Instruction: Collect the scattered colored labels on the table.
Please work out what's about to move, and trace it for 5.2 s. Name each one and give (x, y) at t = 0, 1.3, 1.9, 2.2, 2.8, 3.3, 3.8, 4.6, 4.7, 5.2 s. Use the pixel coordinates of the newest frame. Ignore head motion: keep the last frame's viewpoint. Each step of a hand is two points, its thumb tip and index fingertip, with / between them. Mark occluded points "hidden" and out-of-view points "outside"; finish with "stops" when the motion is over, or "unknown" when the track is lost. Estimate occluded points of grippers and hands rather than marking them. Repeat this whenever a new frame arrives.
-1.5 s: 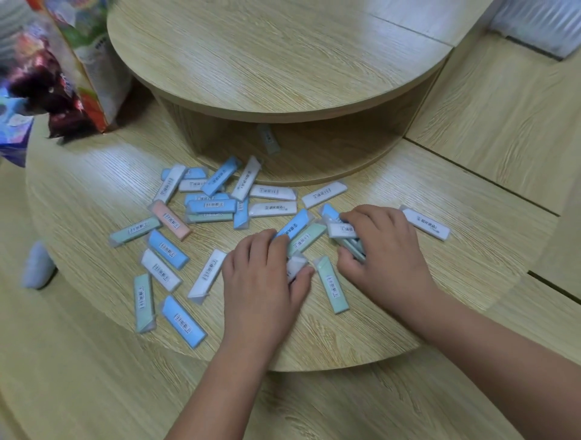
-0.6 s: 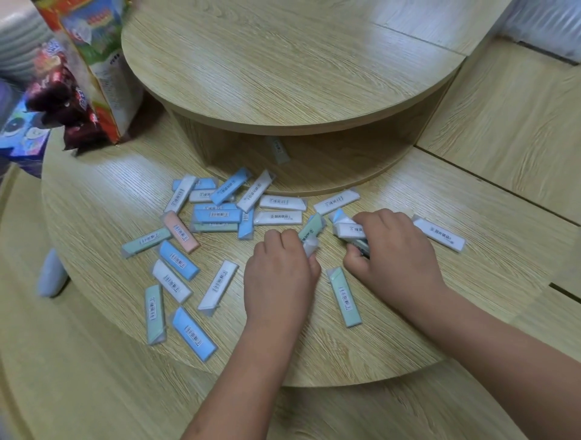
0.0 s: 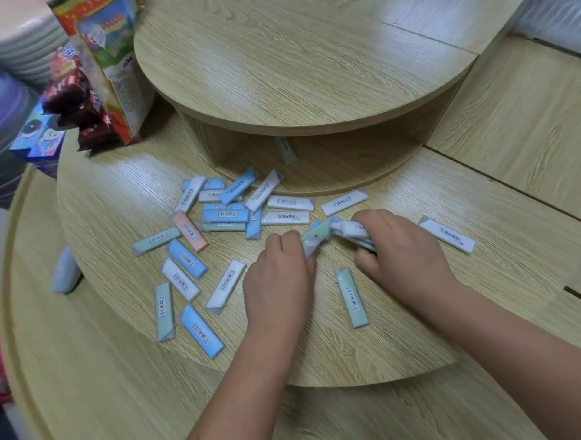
bunch of colored labels: (313, 239) (223, 254) (141, 276) (149, 282) (156, 256) (101, 319) outside outside outside (111, 312)
bunch of colored labels: (352, 232) (345, 247) (338, 204) (332, 212) (251, 248) (205, 295) outside (218, 420) (213, 416) (189, 284)
left hand: (312, 253)/(293, 249) (226, 261)/(219, 257) (150, 285)/(145, 295) (170, 288)/(144, 307) (170, 267)/(153, 280) (114, 336)/(106, 345) outside outside outside (121, 330)/(89, 333)
right hand: (362, 248)/(358, 228) (330, 259)/(344, 261) (334, 220)/(335, 196) (324, 228)/(329, 204) (237, 262)/(248, 249) (184, 316)/(198, 305) outside outside outside (172, 296)/(198, 298)

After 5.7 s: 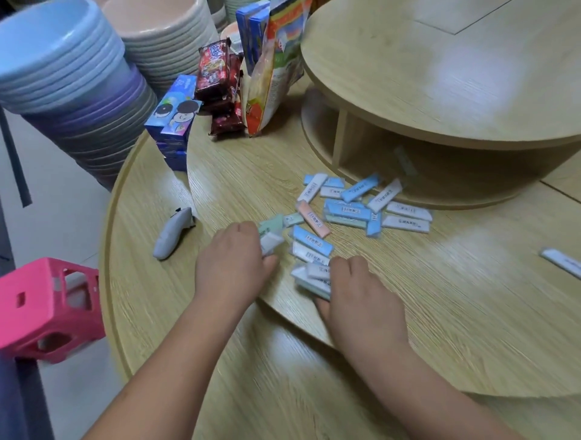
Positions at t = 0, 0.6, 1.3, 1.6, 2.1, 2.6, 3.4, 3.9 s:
bunch of colored labels: (270, 236) (324, 264) (332, 245) (336, 242) (344, 239) (483, 273) hidden outside
bunch of colored labels: (313, 280) (367, 285) (402, 246) (430, 246) (468, 264) (571, 320) hidden hidden
blue label: (312, 240) (324, 243) (334, 228) (324, 226) (307, 222) (347, 214) hidden hidden
pink label: (313, 219) (313, 219) (308, 208) (301, 207) (301, 207) (301, 207) hidden hidden
left hand: (270, 249)/(252, 242) (314, 276)/(310, 249) (326, 257)/(320, 224) (331, 254)/(318, 230) (340, 246)/(328, 234) (526, 297)/(494, 299) unknown
right hand: (309, 300)/(334, 274) (373, 298)/(381, 275) (402, 263)/(418, 264) (418, 262)/(431, 269) (454, 269)/(466, 286) (545, 323)/(571, 350) unknown

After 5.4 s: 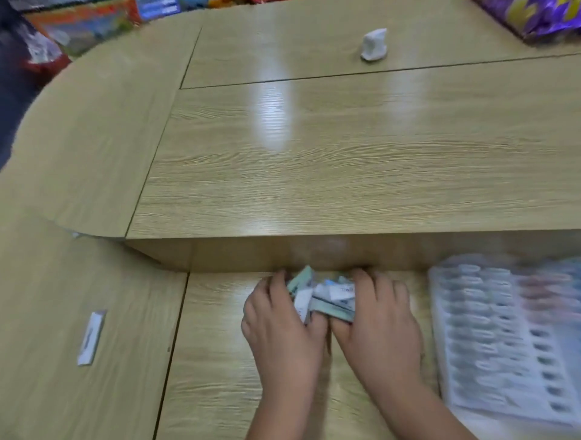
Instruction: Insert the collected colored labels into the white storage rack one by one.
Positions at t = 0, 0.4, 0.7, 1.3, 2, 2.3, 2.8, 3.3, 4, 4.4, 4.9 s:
bunch of colored labels: (301, 292) (306, 303) (292, 311) (289, 324) hidden hidden hidden hidden hidden hidden hidden
bunch of colored labels: (334, 299) (345, 305) (345, 313) (350, 312) hidden hidden hidden hidden hidden hidden hidden
white label: hidden hidden hidden (286, 356) (336, 343) (491, 398) outside (558, 301) (553, 293) (541, 287) (529, 286)
white label: hidden hidden hidden (364, 341) (415, 375) outside outside (542, 283) (527, 279) (527, 276) (529, 281)
left hand: (318, 312)/(286, 278) (331, 326)/(312, 273) (296, 323)/(288, 287) (278, 373)/(260, 364) (341, 356)/(348, 320) (478, 402)/(475, 379) outside (550, 307)/(567, 302) (545, 295)/(549, 286) (525, 284)/(540, 275) (524, 286)/(542, 279)
right hand: (330, 317)/(356, 280) (331, 319)/(362, 272) (325, 343)/(354, 288) (369, 368)/(383, 353) (435, 377)/(435, 358) outside outside (570, 291)/(575, 284) (567, 289)/(544, 271) (579, 293)/(528, 268) (562, 294)/(552, 289)

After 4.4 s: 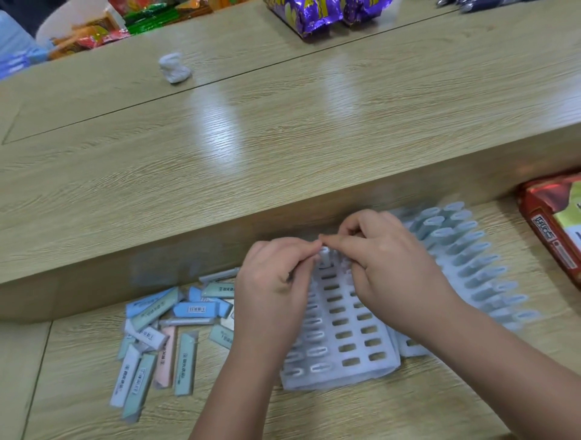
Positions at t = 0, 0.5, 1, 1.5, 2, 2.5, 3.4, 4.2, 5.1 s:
white label: (323, 253) (309, 256) hidden hidden hidden hidden hidden hidden hidden
white label: (146, 334) (146, 334) (146, 334) (146, 334) (129, 320) (180, 302) (326, 277) hidden hidden
white label: (188, 321) (188, 321) (188, 321) (183, 321) (187, 317) (325, 268) (337, 263) hidden hidden
green label: (139, 386) (139, 386) (139, 386) (139, 386) (139, 386) (139, 386) (139, 386) hidden (117, 341)
green label: (222, 337) (222, 337) (222, 337) (222, 337) (222, 337) (222, 337) (222, 337) (222, 337) (179, 356)
left hand: (311, 254)/(319, 242) (309, 256)/(313, 246) (264, 300)/(273, 282) (135, 348)/(126, 329) (132, 322)/(119, 312) (164, 294)/(154, 280) (322, 281)/(324, 273) (173, 294)/(182, 276) (119, 351)/(118, 339)
right hand: (357, 250)/(324, 238) (338, 255)/(331, 252) (342, 258)/(338, 253) (170, 342)/(167, 317) (156, 326)/(167, 322) (319, 259)/(326, 248) (347, 263)/(343, 254) (247, 292)/(237, 275) (185, 345)/(186, 340)

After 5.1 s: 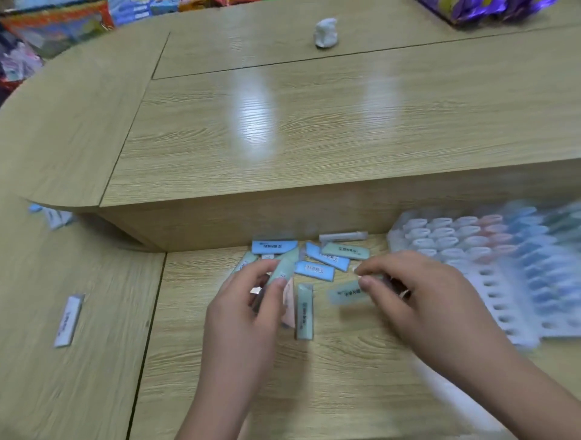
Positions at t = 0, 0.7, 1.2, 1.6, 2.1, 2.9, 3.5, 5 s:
green label: (283, 269) outside outside outside outside hidden hidden hidden
green label: (352, 290) outside outside outside outside hidden hidden hidden
green label: (304, 311) (304, 311) (304, 311) (304, 311) (304, 311) (302, 300) (300, 292) outside
green label: (345, 250) (345, 250) (345, 250) (345, 250) (345, 250) (345, 250) (327, 250) outside
left hand: (280, 280)/(287, 267) (572, 247)/outside outside outside (579, 245)/outside (345, 267)/(355, 251) (304, 303)/(295, 295) outside
right hand: (362, 281)/(354, 279) outside outside outside outside (407, 284)/(393, 263) (346, 274)/(337, 256) outside

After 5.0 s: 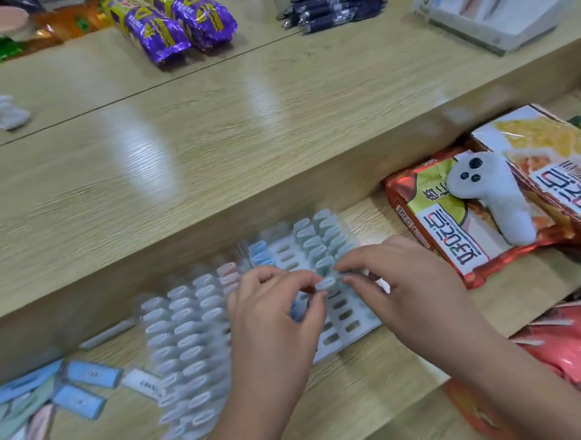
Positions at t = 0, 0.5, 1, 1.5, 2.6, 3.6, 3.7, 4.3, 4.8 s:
green label: (25, 410) (25, 410) (25, 410) (35, 396) (72, 352) (259, 329) (258, 330) (326, 285) (340, 289)
blue label: (93, 374) (93, 374) (93, 374) (90, 367) (202, 328) (314, 337) (313, 336) hidden hidden
left hand: (327, 293)/(329, 281) (333, 293)/(331, 288) (259, 305)/(262, 293) (4, 429)/outside (50, 378)/(42, 368) (254, 337)/(251, 321) (253, 338)/(250, 322) (309, 295)/(317, 277) (297, 319)/(285, 294)
right hand: (345, 281)/(337, 272) (350, 283)/(332, 268) (330, 284)/(319, 280) (39, 409)/(41, 384) (146, 338)/(136, 320) (321, 348)/(315, 335) (320, 348)/(313, 340) (328, 300)/(308, 263) (352, 294)/(342, 283)

